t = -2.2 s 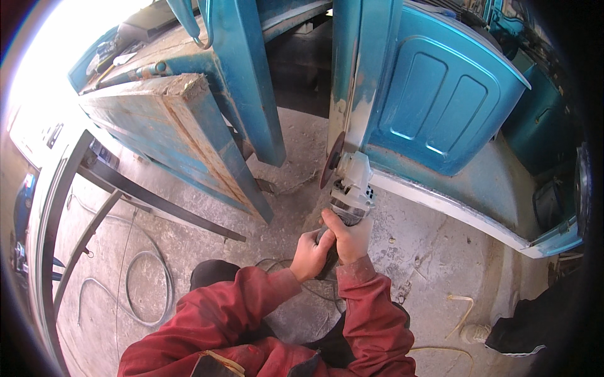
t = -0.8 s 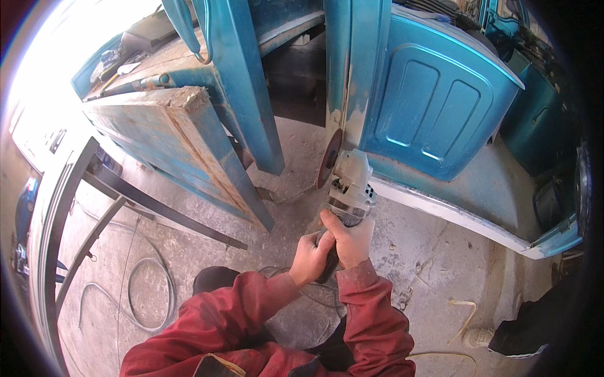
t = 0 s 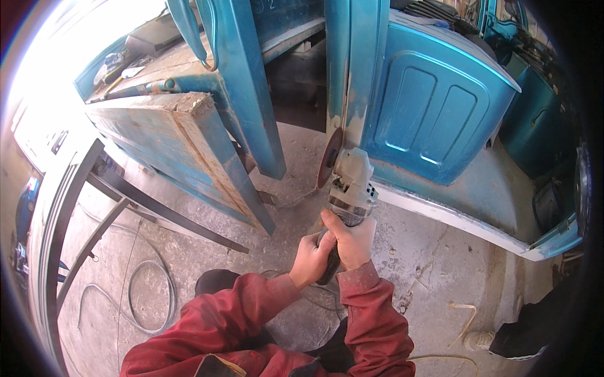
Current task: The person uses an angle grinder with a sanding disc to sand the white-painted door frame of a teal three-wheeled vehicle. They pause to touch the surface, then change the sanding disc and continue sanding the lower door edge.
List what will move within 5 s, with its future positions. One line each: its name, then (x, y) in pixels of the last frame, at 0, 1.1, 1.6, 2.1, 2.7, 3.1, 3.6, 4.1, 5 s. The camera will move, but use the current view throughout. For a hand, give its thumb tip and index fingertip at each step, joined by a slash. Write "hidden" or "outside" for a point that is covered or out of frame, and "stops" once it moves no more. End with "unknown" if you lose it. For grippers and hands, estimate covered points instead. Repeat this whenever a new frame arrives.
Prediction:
angle grinder with sanding disc: (350, 200) (351, 194) (351, 190) (352, 186) (352, 179) (352, 174) (363, 271) (356, 293) (358, 297)
left hand: (332, 232)/(336, 246) (332, 226)/(334, 241) (333, 224)/(334, 239) (333, 220)/(336, 235) (332, 214)/(337, 230) (331, 213)/(337, 226) (344, 297)/(338, 300) (307, 351)/(331, 312) (319, 339)/(341, 321)
right hand: (325, 213)/(332, 203) (324, 208)/(332, 196) (325, 205)/(332, 197) (326, 201)/(332, 193) (325, 194)/(333, 185) (325, 189)/(334, 185) (343, 275)/(349, 271) (351, 292)/(347, 296) (353, 297)/(349, 301)

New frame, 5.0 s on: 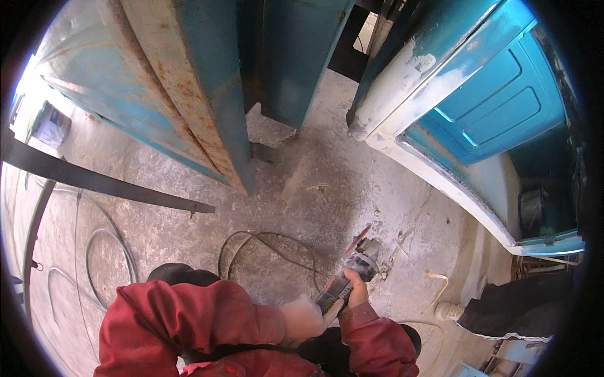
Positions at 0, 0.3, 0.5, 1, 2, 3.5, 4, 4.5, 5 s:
angle grinder with sanding disc: (354, 271) (355, 266) (355, 266) (355, 266) (356, 269) (354, 263) (349, 261) stops
left hand: (314, 323)/(339, 302) (306, 328)/(337, 299) (301, 331)/(337, 298) (315, 320)/(340, 299) (315, 328)/(349, 303) (307, 324)/(345, 307) (307, 328)/(340, 301) (305, 327)/(345, 302) (305, 337)/(339, 299)
right hand: (346, 270)/(340, 273) (345, 268)/(338, 272) (345, 268)/(338, 271) (348, 267)/(338, 272) (348, 268)/(341, 271) (342, 261)/(338, 264) (337, 262)/(332, 264) stops

